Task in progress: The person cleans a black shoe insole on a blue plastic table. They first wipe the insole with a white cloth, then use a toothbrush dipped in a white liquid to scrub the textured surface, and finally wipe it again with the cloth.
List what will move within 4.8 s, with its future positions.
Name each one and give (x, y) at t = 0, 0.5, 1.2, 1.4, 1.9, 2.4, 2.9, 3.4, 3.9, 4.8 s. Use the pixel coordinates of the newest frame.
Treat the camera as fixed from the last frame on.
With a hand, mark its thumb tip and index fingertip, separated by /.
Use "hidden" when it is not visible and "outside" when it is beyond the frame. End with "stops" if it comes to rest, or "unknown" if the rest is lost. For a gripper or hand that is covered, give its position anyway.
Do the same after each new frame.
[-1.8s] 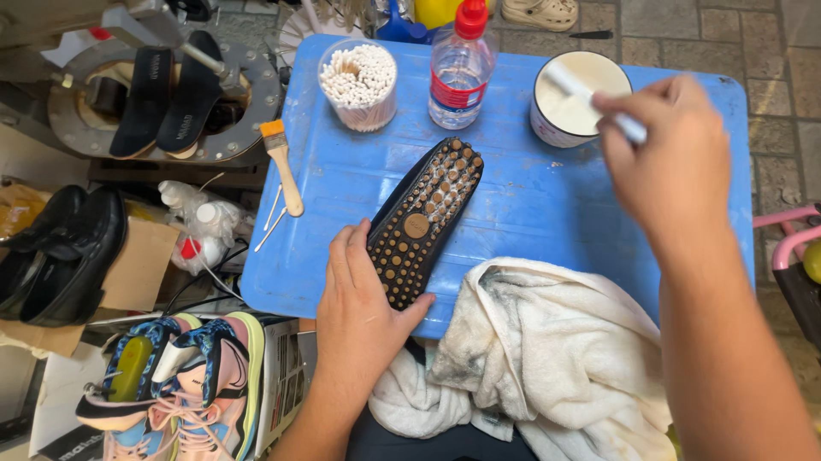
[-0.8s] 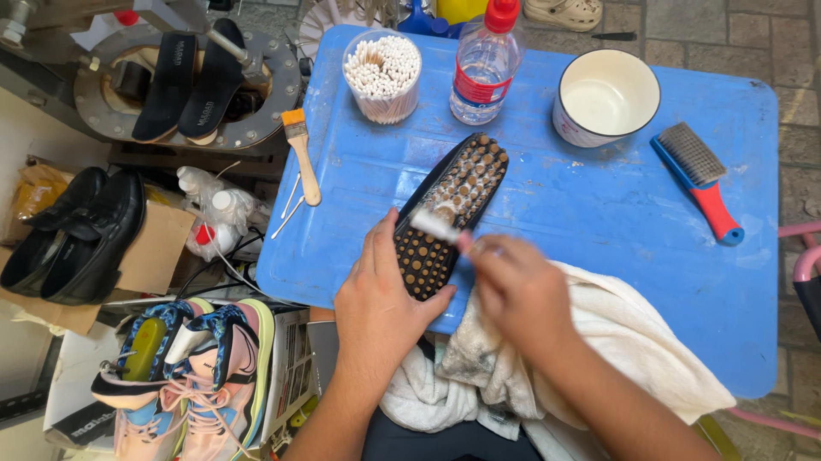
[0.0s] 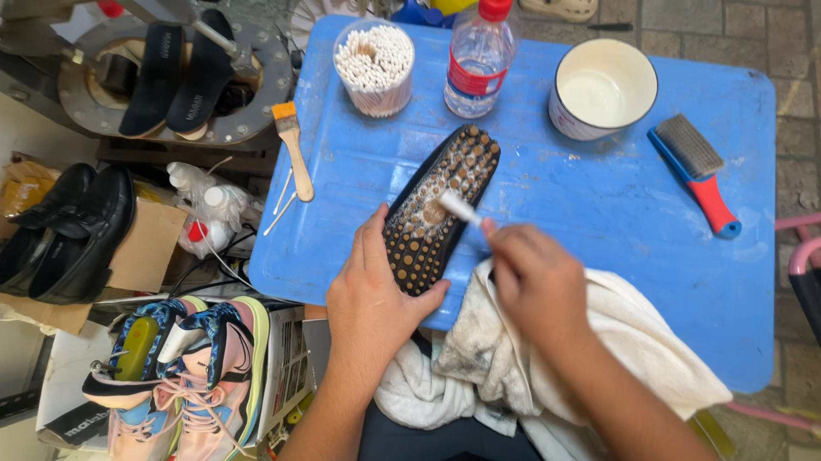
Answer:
white toothbrush: (475, 219) (482, 225) (453, 268) (472, 213) (454, 217) (433, 249) (556, 177) (606, 93) (622, 114) (511, 149)
black shoe with brown studded sole: (437, 207) (435, 207) (435, 207) (433, 204) (438, 205) (440, 206) (443, 208) (456, 214) (452, 209) (445, 201)
left hand: (446, 282)/(379, 202) (442, 283)/(375, 203) (443, 280)/(374, 202) (445, 282)/(369, 205) (449, 283)/(376, 210) (449, 286)/(378, 211) (449, 286)/(383, 209) (448, 294)/(402, 201) (451, 284)/(392, 199) (457, 271)/(387, 199)
right hand: (489, 256)/(481, 246) (495, 258)/(493, 253) (482, 284)/(477, 277) (484, 255)/(476, 242) (474, 248)/(462, 232) (473, 262)/(460, 244) (568, 199)/(571, 199) (637, 103)/(624, 96) (622, 136)/(625, 121) (519, 184)/(516, 177)

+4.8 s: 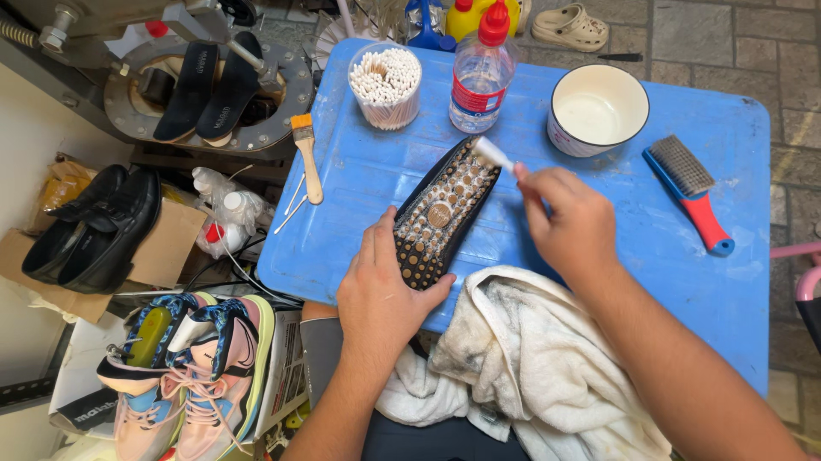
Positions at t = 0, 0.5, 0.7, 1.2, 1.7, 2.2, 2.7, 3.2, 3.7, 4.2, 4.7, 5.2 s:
white toothbrush: (508, 165) (484, 190) (484, 181) (497, 162) (487, 190) (513, 166) (491, 175) (463, 216) (447, 238) (486, 205) (471, 231) (491, 217)
left hand: (451, 279)/(388, 207) (451, 282)/(389, 208) (452, 282)/(390, 207) (453, 282)/(392, 210) (453, 281)/(388, 208) (458, 279)/(391, 210) (464, 283)/(397, 211) (461, 278)/(389, 210) (459, 278)/(387, 214) (460, 279)/(388, 215) (437, 290)/(387, 212) (437, 287)/(391, 208)
right hand: (515, 199)/(512, 191) (510, 206)/(499, 190) (511, 202)/(499, 184) (505, 201)/(496, 187) (506, 203)/(507, 198) (525, 184)/(527, 176) (506, 191)/(504, 183) (494, 231)/(484, 222) (482, 240)/(470, 230) (504, 220)/(499, 218) (511, 226)/(488, 222) (517, 220)/(495, 213)

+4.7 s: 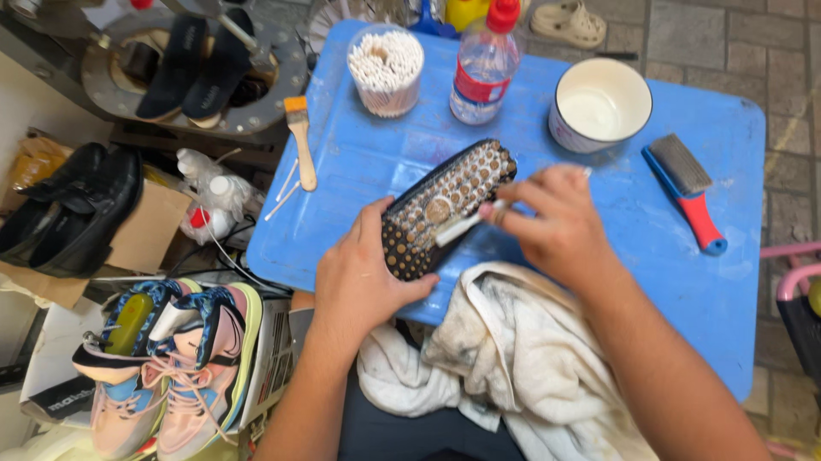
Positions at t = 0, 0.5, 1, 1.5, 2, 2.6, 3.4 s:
white toothbrush: (472, 220) (493, 207) (479, 215) (494, 204) (487, 205) (522, 176) (553, 162)
right hand: (513, 216)/(489, 212) (518, 211)/(497, 203) (523, 215)/(499, 210) (541, 203)/(519, 195) (536, 206)/(512, 195) (545, 189)/(522, 179) (579, 174)/(562, 165)

